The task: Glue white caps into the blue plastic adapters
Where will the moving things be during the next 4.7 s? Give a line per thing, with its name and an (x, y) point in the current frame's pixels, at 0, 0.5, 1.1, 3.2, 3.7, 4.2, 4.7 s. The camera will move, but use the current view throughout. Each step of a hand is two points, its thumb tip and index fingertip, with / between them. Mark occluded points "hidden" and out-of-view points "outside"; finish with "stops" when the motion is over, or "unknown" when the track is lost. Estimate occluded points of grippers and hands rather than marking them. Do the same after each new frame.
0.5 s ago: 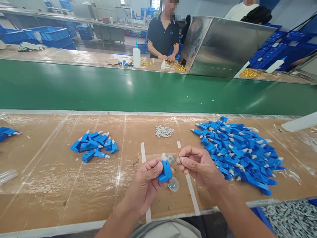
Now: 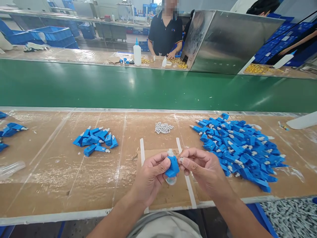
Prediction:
blue plastic adapter with white tip: (172, 165) (171, 165) (170, 165) (153, 151) (150, 159) (151, 161) (163, 169)
thin wooden glue stick: hidden hidden hidden hidden hidden (172, 174) (181, 169)
left hand: (172, 159)/(177, 162) (171, 160)/(176, 159) (170, 159)/(180, 160) (154, 147)/(151, 141) (152, 157)/(153, 151) (152, 156)/(155, 152) (163, 163)/(167, 165)
right hand: (182, 161)/(180, 162) (176, 161)/(175, 162) (176, 162)/(170, 153) (173, 165)/(174, 148) (175, 175)/(175, 171) (173, 175)/(172, 178) (185, 165)/(185, 170)

